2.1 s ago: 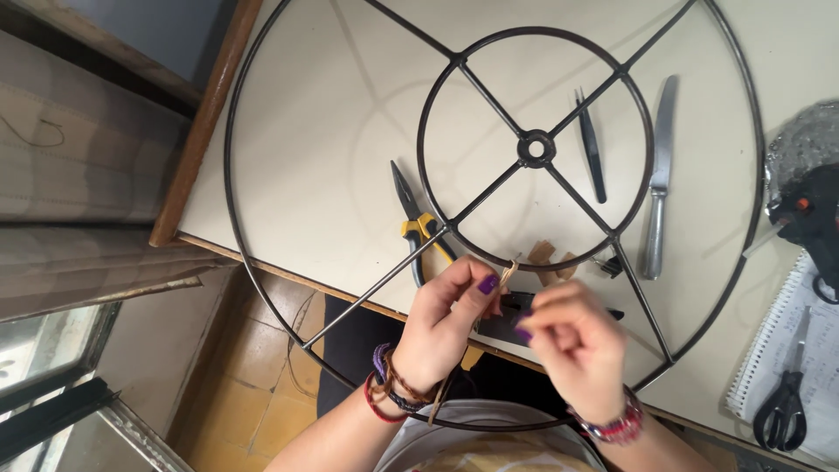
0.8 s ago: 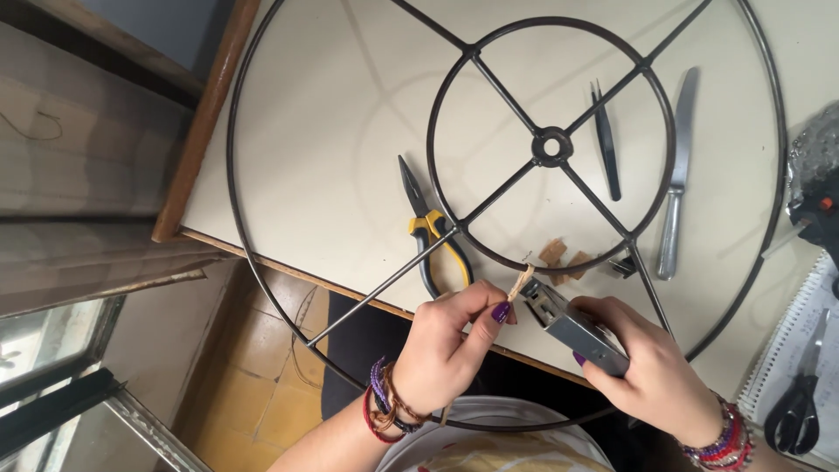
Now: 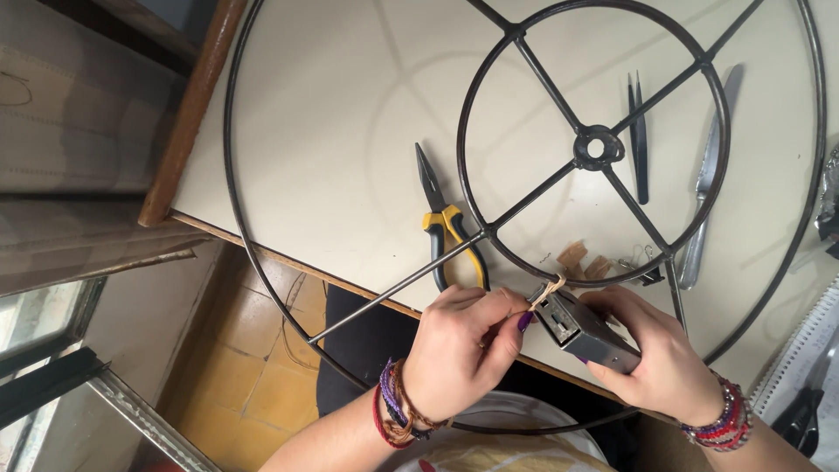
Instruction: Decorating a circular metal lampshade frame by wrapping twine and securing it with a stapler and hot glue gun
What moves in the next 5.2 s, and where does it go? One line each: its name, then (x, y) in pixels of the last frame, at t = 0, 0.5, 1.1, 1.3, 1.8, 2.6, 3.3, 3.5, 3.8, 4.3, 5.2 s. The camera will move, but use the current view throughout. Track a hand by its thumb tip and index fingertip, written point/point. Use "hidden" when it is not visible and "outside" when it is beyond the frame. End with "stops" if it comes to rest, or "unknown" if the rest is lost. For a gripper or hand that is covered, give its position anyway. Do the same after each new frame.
dark grey stapler: (587, 334) (585, 333) (563, 339) (559, 329) (648, 326) stops
left hand: (517, 317)/(522, 320) (521, 319)/(530, 323) (526, 316)/(541, 293) (526, 313)/(541, 290) (542, 310)/(547, 294) (537, 307)/(540, 297) (532, 306)/(533, 298) (526, 307)/(529, 304) (526, 305)/(528, 301) (533, 309)/(526, 295) (523, 301)/(539, 289)
right hand: (589, 353)/(583, 303) (590, 352)/(581, 300) (555, 378)/(597, 304) (552, 354)/(599, 295) (580, 333)/(559, 297) (559, 310)/(559, 291) (549, 297)/(540, 292) (551, 294)/(541, 293) (545, 294)/(539, 290) (534, 291)/(529, 293) (549, 326)/(550, 329)

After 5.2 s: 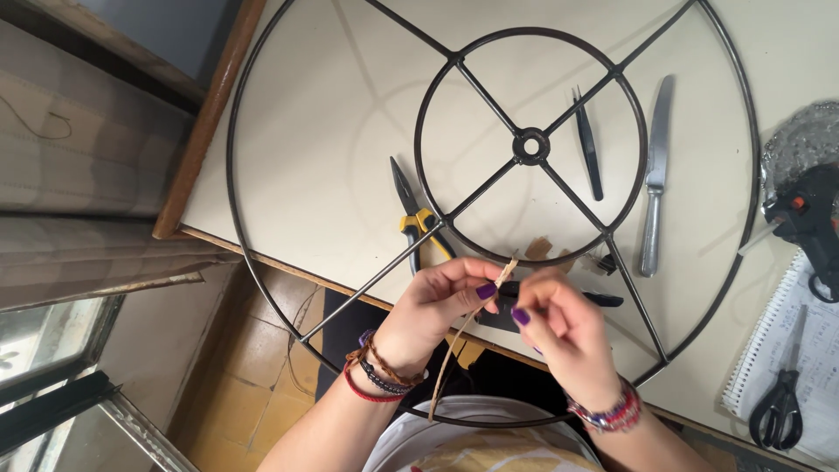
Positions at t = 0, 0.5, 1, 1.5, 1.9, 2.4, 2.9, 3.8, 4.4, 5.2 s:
dark grey stapler: (509, 304) (531, 311) (560, 358) (556, 327) (550, 316) (548, 317) (556, 322) (684, 315) (683, 199) (688, 185)
strand of tan twine: (501, 278) (498, 279) (504, 280) (503, 278) (501, 279) (499, 277) (499, 281) (497, 278) (490, 274) (485, 306)
left hand: (491, 289)/(505, 278) (484, 289)/(503, 274) (486, 303)/(492, 295) (481, 299)/(485, 297) (480, 299)/(487, 294) (478, 295)/(480, 298) (481, 302)/(486, 296) (483, 300)/(496, 277) (481, 299)/(488, 267) (423, 318)/(434, 303)
right hand: (519, 314)/(521, 317) (539, 357)/(558, 290) (579, 395)/(555, 343) (563, 346)/(561, 305) (549, 332)/(544, 293) (551, 329)/(554, 308) (559, 343)/(556, 300) (675, 372)/(713, 298) (666, 233)/(717, 207) (430, 270)/(433, 220)

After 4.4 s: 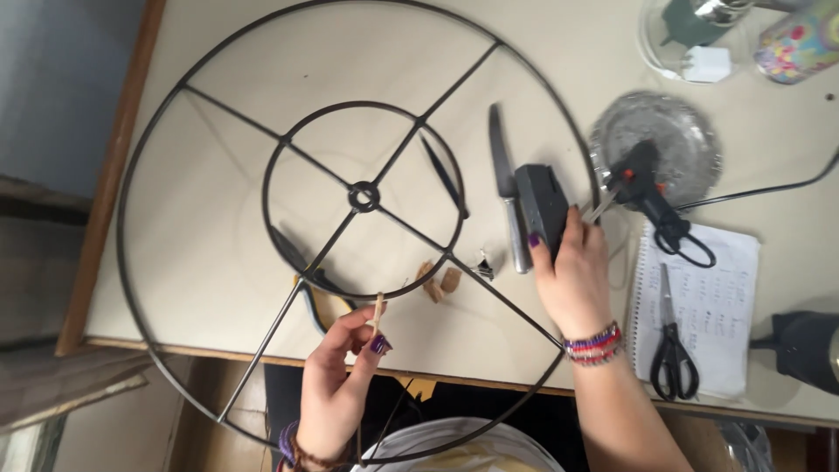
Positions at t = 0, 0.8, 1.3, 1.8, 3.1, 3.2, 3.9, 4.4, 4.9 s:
yellow and black needle-nose pliers: (305, 279) (302, 287) (407, 354) (461, 341) (448, 345) (462, 357) (562, 352) (534, 279) (476, 171)
strand of tan twine: (378, 317) (367, 350) (367, 350) (386, 317) (392, 317) (387, 337) (377, 342) stops
left hand: (375, 342)/(378, 311) (311, 376)/(322, 359) (302, 362)/(304, 336) (378, 332)/(397, 334) (385, 341)/(395, 336) (366, 337)/(395, 333) (354, 366)/(358, 359) (447, 338)/(460, 299) (434, 338)/(450, 308)
right hand: (537, 239)/(574, 207) (327, 328)/(319, 281) (426, 379)/(417, 351) (480, 366)/(452, 326) (469, 367)/(438, 333) (484, 380)/(452, 344) (563, 378)/(533, 345) (538, 312)/(545, 261) (470, 206)/(492, 160)

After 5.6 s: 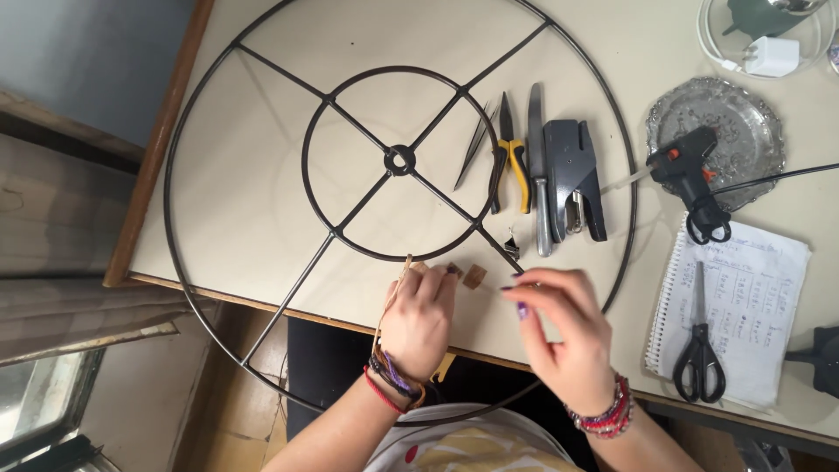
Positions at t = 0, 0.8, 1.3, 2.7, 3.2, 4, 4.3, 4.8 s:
black hot glue gun: (686, 165) (686, 165) (686, 165) (692, 158) (730, 146) (593, 307) (471, 349) (485, 351)
small tan fibre strip: (437, 282) (423, 300) hidden hidden (492, 275) (438, 312) (347, 323) (367, 360)
left hand: (441, 297)/(452, 273) (449, 333)/(442, 293) (473, 342)/(464, 294) (513, 272)/(521, 278) (490, 282)/(499, 278) (427, 308)/(438, 327) (334, 324)/(351, 345) (359, 359)/(362, 375)
right hand: (528, 300)/(508, 291) (503, 317)/(483, 306) (500, 326)/(483, 312) (692, 191)/(719, 155) (720, 186)/(751, 160) (592, 335)/(585, 265) (522, 369)/(494, 316) (508, 383)/(497, 345)

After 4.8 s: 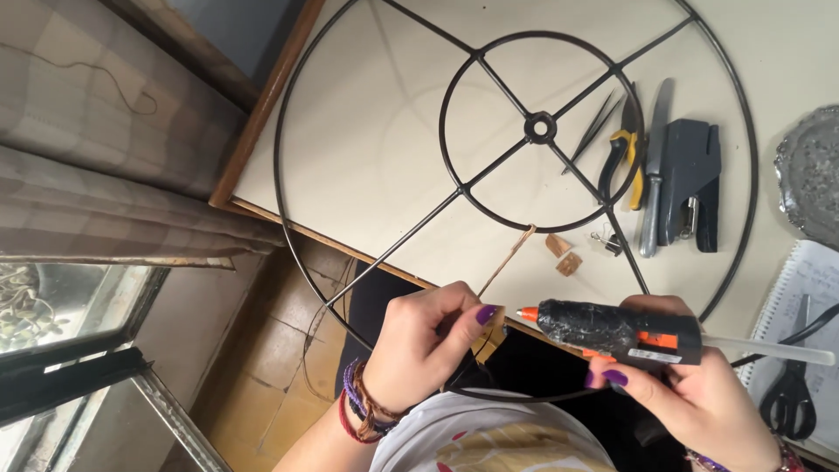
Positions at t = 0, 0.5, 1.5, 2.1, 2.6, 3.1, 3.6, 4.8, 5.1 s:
black hot glue gun: (613, 330) (631, 338) (627, 338) (631, 329) (633, 321) (794, 274) (804, 190) (798, 194) (798, 194)
strand of tan twine: (503, 265) (503, 265) (503, 265) (503, 265) (503, 265) (503, 265) (503, 265) (529, 275) (530, 273)
small tan fibre strip: (496, 316) (521, 320) (530, 322) (532, 326) (538, 322) (604, 299) (621, 273) (520, 246) (523, 246)
left hand: (491, 313)/(483, 330) (515, 312)/(512, 337) (523, 312)/(505, 340) (526, 314)/(502, 341) (535, 314)/(514, 337) (595, 289)/(599, 306) (616, 263)/(615, 280) (509, 242)/(518, 256) (516, 241)/(526, 248)
right hand: (620, 369)/(609, 330) (650, 361)/(643, 334) (636, 359)/(637, 343) (638, 349)/(642, 346) (637, 345)/(636, 339) (745, 308)/(783, 281) (773, 246)/(822, 198) (527, 281)/(530, 291) (527, 281)/(533, 293)

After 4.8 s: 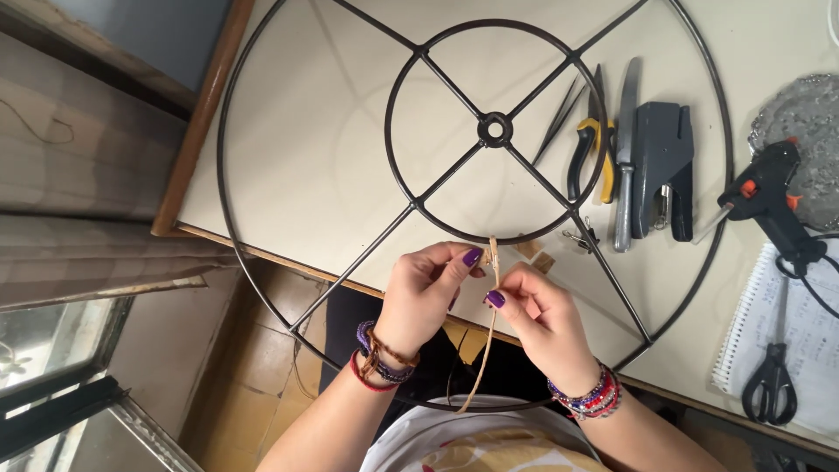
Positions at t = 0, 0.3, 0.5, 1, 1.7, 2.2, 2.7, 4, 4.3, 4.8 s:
small tan fibre strip: (484, 258) (486, 260) (488, 263) (486, 260) (488, 259) (479, 261) (476, 262) (481, 268) (503, 273) (509, 271)
left hand: (472, 255)/(483, 269) (477, 256)/(490, 261) (478, 257)/(491, 264) (480, 258)/(492, 254) (481, 248)/(494, 249) (491, 272)/(496, 249) (454, 263)/(479, 251) (482, 266)/(494, 270) (492, 266)/(497, 268) (486, 288)/(486, 279)
right hand: (493, 296)/(498, 304) (494, 294)/(502, 306) (493, 293)/(502, 307) (492, 290)/(499, 301) (491, 285)/(495, 298) (491, 283)/(492, 294) (485, 285)/(488, 297) (488, 304)/(481, 307) (489, 307)/(490, 309) (489, 338)/(489, 342)

